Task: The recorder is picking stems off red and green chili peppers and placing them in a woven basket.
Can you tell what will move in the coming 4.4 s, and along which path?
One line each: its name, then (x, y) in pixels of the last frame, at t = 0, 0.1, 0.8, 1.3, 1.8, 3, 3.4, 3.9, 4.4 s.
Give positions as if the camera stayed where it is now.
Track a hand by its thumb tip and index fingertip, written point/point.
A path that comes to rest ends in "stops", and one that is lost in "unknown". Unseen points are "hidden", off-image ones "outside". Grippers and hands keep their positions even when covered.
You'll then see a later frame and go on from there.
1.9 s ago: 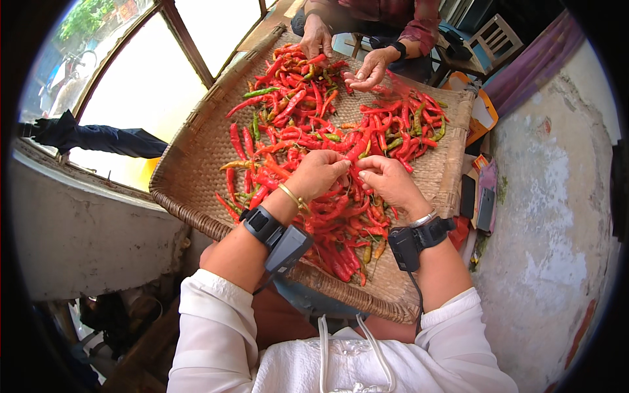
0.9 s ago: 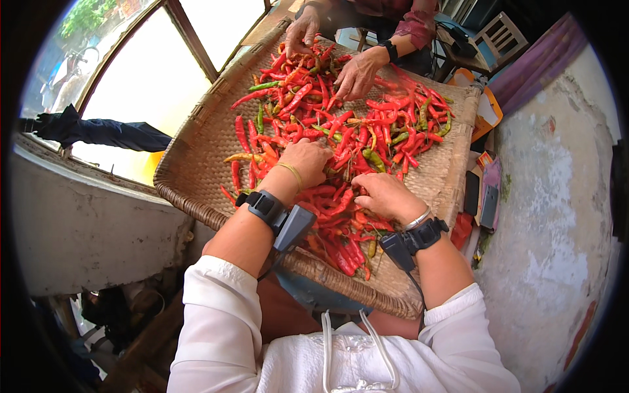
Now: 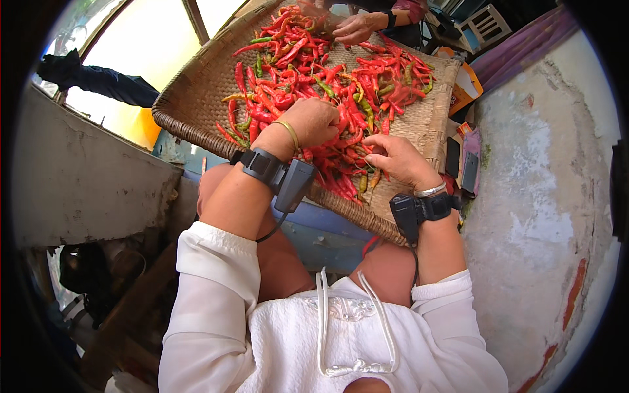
left hand: (332, 130)/(328, 125) (342, 136)/(338, 131) (329, 166)/(334, 162) (333, 118)/(323, 111) (344, 118)/(341, 114) (369, 75)/(370, 90) (350, 61)/(350, 74) (344, 117)/(332, 113) (332, 101)/(331, 95)
right hand: (370, 157)/(367, 143) (368, 161)/(363, 147) (370, 136)/(359, 138) (379, 83)/(368, 82) (351, 105)/(348, 98) (379, 83)/(370, 83) (359, 118)/(351, 117) (388, 67)/(381, 71) (351, 110)/(346, 101)

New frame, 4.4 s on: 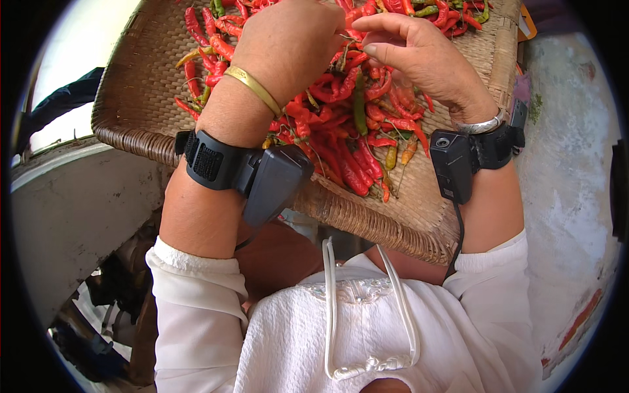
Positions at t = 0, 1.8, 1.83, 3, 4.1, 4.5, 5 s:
orange-green chili pepper: hidden hidden hidden hidden (348, 35) (356, 46) outside
left hand: (334, 35)/(332, 24) (317, 81)/(311, 62) (316, 81)/(311, 63) outside (335, 48)/(338, 25) (340, 67)/(340, 47) (310, 51)/(308, 32)
right hand: (370, 50)/(359, 32) (370, 70)/(368, 60) (363, 83)/(364, 72) (377, 27)/(364, 12) (358, 41)/(342, 43) (382, 24)/(373, 27) outside

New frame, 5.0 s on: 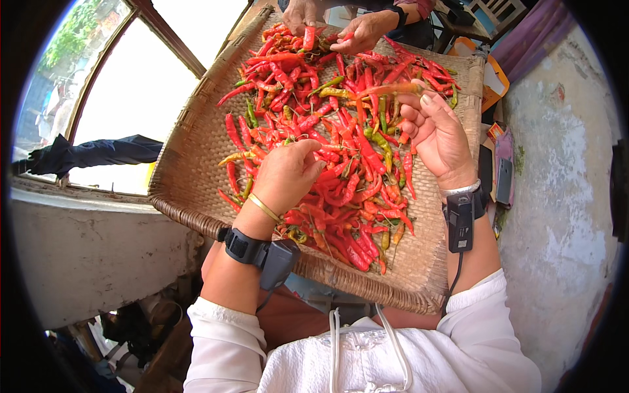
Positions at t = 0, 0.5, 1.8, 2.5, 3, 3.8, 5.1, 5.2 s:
small green chili pepper: hidden hidden hidden hidden (351, 157) (366, 139) hidden hidden
left hand: (322, 166)/(320, 150) (325, 191)/(327, 173) (340, 160)/(345, 152) (329, 183)/(321, 175) (344, 166)/(339, 163) (350, 156)/(354, 153) (335, 173)/(333, 162) (334, 162)/(333, 146)
right hand: (419, 102)/(407, 95) (374, 177)/(372, 169) (360, 174)/(355, 173) (383, 135)/(369, 134) (369, 147)/(364, 137) (367, 153)/(359, 153) (387, 129)/(381, 122) (362, 159)/(358, 147)

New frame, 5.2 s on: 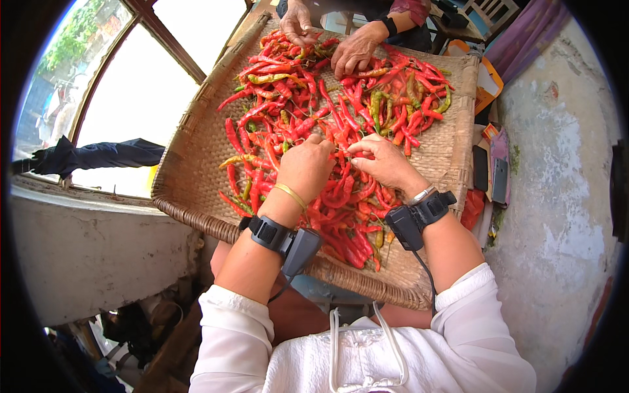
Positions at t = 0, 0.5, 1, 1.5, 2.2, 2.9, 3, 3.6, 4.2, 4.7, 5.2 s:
left hand: (328, 164)/(327, 149) (326, 175)/(325, 164) (341, 183)/(340, 176) (333, 126)/(325, 107) (354, 164)/(353, 164) (339, 150)/(338, 141) (328, 112)/(322, 103) (352, 190)/(354, 180) (332, 165)/(329, 155) (334, 130)/(323, 124) (350, 160)/(337, 159)
right hand: (355, 161)/(352, 149) (353, 166)/(348, 162) (371, 194)/(363, 193) (349, 210)/(338, 187) (359, 198)/(356, 193) (366, 180)/(361, 174) (362, 183)/(357, 178) (368, 152)/(365, 150) (365, 161)/(366, 154) (368, 154)/(368, 149) (362, 163)/(364, 157)

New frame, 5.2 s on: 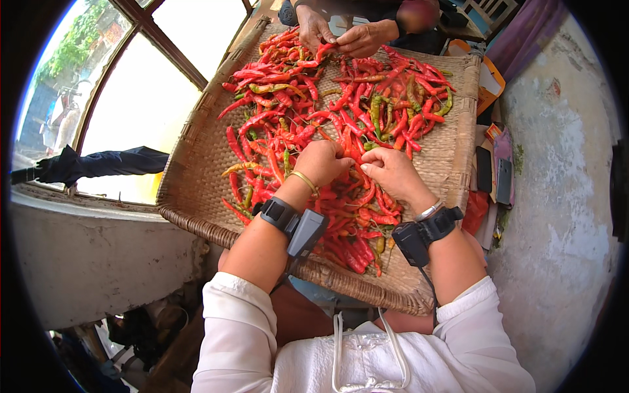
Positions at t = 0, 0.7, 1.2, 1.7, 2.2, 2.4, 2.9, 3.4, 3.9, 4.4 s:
red chili pepper: hidden hidden hidden hidden hidden (342, 177) (351, 155) hidden hidden hidden
left hand: (351, 166)/(339, 164) (347, 137)/(338, 148) (353, 169)/(348, 164) (361, 165)/(360, 175) (341, 170)/(338, 173) (332, 159)/(330, 163) (337, 136)/(338, 139) (294, 170)/(283, 159) (317, 185)/(318, 183) (353, 167)/(355, 164)
right hand: (363, 168)/(365, 162) (369, 166)/(375, 176) (371, 149)/(365, 144) (366, 167)/(359, 155) (381, 180)/(387, 177) (379, 166)/(381, 153) (359, 170)/(358, 177) (382, 129)/(381, 118) (355, 174)/(352, 165) (360, 165)/(353, 158)

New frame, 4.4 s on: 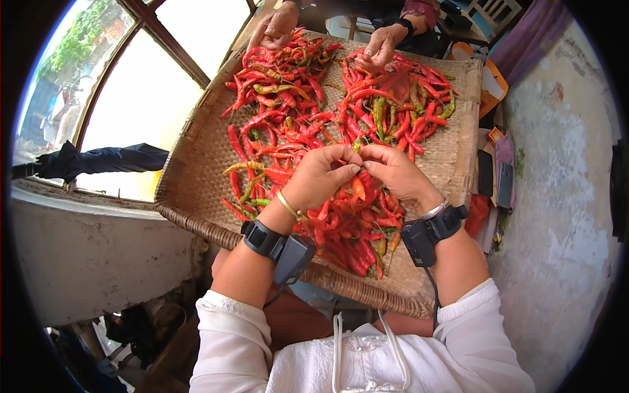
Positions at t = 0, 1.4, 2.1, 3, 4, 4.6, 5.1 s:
short orange chili pepper: (359, 187) (373, 165) hidden hidden hidden hidden hidden
thick red chili pepper: hidden hidden hidden (340, 158) (376, 133) hidden hidden
left hand: (355, 169)/(358, 166) (337, 153)/(341, 146) (323, 171)/(326, 161) (336, 169)/(340, 157) (346, 139)/(352, 140) (352, 136)/(355, 134) (349, 164)/(352, 144)
right hand: (362, 166)/(355, 160) (364, 175)/(366, 179) (401, 125)/(392, 116) (393, 140)/(388, 138) (370, 154)/(368, 160) (366, 171)/(365, 160) (396, 130)/(390, 124)

